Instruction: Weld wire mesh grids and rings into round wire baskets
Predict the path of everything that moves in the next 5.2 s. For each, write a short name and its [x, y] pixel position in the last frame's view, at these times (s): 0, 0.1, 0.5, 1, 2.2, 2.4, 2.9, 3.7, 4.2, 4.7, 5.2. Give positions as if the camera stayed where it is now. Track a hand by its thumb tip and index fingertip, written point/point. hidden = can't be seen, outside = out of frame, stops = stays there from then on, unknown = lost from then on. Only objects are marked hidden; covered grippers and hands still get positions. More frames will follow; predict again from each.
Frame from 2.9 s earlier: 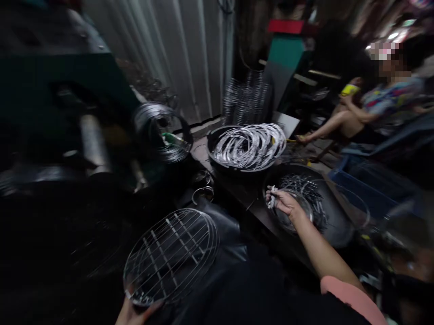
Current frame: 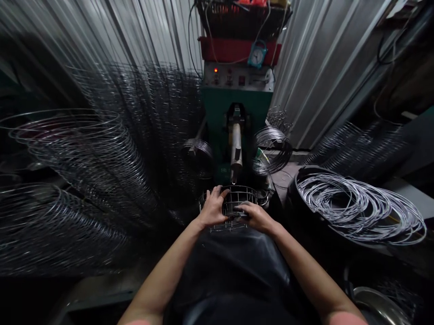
round wire mesh basket: [232, 208] [232, 207] [231, 205] [231, 199] [227, 187] [225, 184] [232, 209] [234, 205] [234, 203] [233, 198] [231, 193]
bunch of small metal strips: [241, 212] [241, 212] [240, 209] [239, 200] [271, 223] [269, 219] [260, 233] [241, 211] [239, 209] [238, 201] [238, 193]
left hand: [231, 218]/[229, 191] [230, 217]/[228, 190] [229, 215]/[227, 189] [229, 206]/[227, 183] [219, 199]/[211, 173] [213, 201]/[205, 177] [218, 218]/[216, 195] [227, 215]/[227, 190] [228, 213]/[226, 188] [228, 205]/[227, 182] [229, 197]/[225, 177]
right hand: [238, 219]/[233, 209] [239, 217]/[233, 211] [238, 213]/[235, 212] [236, 203]/[235, 204] [267, 217]/[268, 216] [267, 215]/[266, 213] [255, 234]/[248, 229] [241, 217]/[233, 212] [240, 213]/[233, 210] [238, 203]/[232, 202] [237, 195]/[232, 191]

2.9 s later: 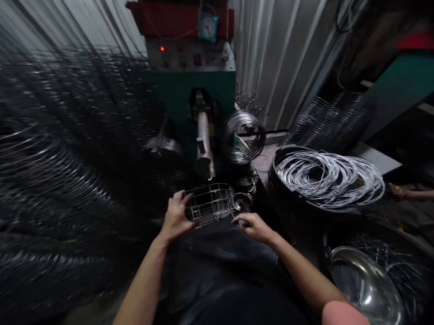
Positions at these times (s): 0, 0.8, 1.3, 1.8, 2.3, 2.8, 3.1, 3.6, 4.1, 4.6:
round wire mesh basket: [211, 206] [213, 201] [214, 200] [212, 195] [209, 190] [209, 182] [209, 182] [211, 198] [213, 204] [215, 199]
bunch of small metal strips: [243, 223] [221, 206] [220, 204] [218, 196] [217, 187] [250, 216] [256, 210] [246, 213] [219, 203] [220, 202]
left hand: [198, 218]/[192, 195] [208, 213]/[204, 187] [208, 211]/[203, 185] [208, 202]/[203, 179] [207, 193]/[201, 173] [206, 184]/[197, 166] [198, 201]/[181, 175] [201, 215]/[186, 189] [209, 216]/[201, 189] [209, 213]/[202, 187]
right hand: [239, 225]/[231, 222] [223, 211]/[214, 208] [221, 207]/[214, 206] [218, 198]/[212, 198] [216, 190]/[210, 186] [247, 214]/[246, 211] [253, 203]/[253, 202] [242, 220]/[240, 213] [221, 205]/[214, 203] [222, 207]/[214, 206]

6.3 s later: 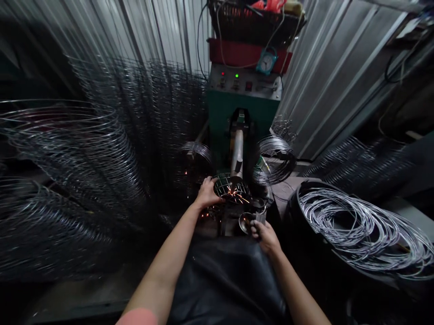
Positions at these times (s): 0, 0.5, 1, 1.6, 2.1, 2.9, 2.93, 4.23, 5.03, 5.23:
round wire mesh basket: [229, 194] [226, 186] [221, 214] [228, 218] [228, 217] [227, 209] [228, 208] [232, 193] [220, 213] [217, 219]
bunch of small metal strips: [256, 227] [256, 234] [257, 241] [237, 224] [235, 222] [235, 210] [235, 208] hidden hidden hidden
left hand: [224, 201]/[220, 179] [218, 213]/[205, 180] [216, 228]/[208, 197] [220, 228]/[223, 201] [220, 225]/[223, 198] [224, 213]/[224, 190] [225, 212]/[224, 189] [222, 209]/[211, 180] unknown

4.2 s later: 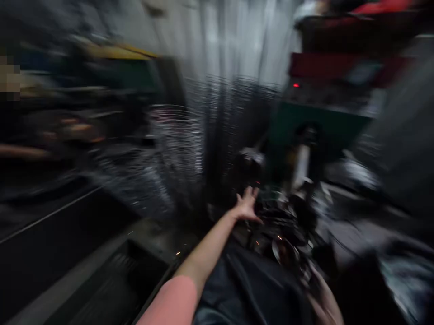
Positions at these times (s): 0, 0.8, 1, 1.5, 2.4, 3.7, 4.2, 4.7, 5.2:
round wire mesh basket: [279, 213] [262, 229] [257, 233] [269, 239] [269, 230] [270, 212] [267, 220] [262, 228] [271, 239]
bunch of small metal strips: hidden hidden hidden [277, 251] [276, 235] hidden hidden [297, 285] [279, 244]

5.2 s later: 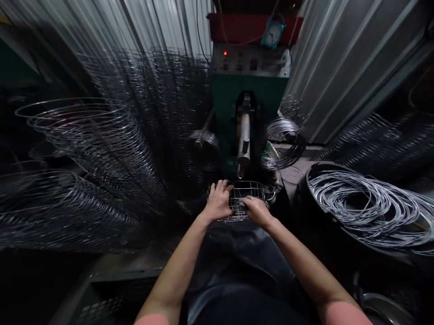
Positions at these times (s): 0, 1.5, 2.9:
round wire mesh basket: [240, 201] [239, 194] [233, 179]
bunch of small metal strips: [247, 202] [247, 196] [264, 207]
left hand: [230, 210]/[233, 187] [233, 200]/[233, 177] [221, 190]/[208, 171]
right hand: [244, 208]/[238, 204] [245, 199]/[241, 197] [262, 201]/[261, 201]

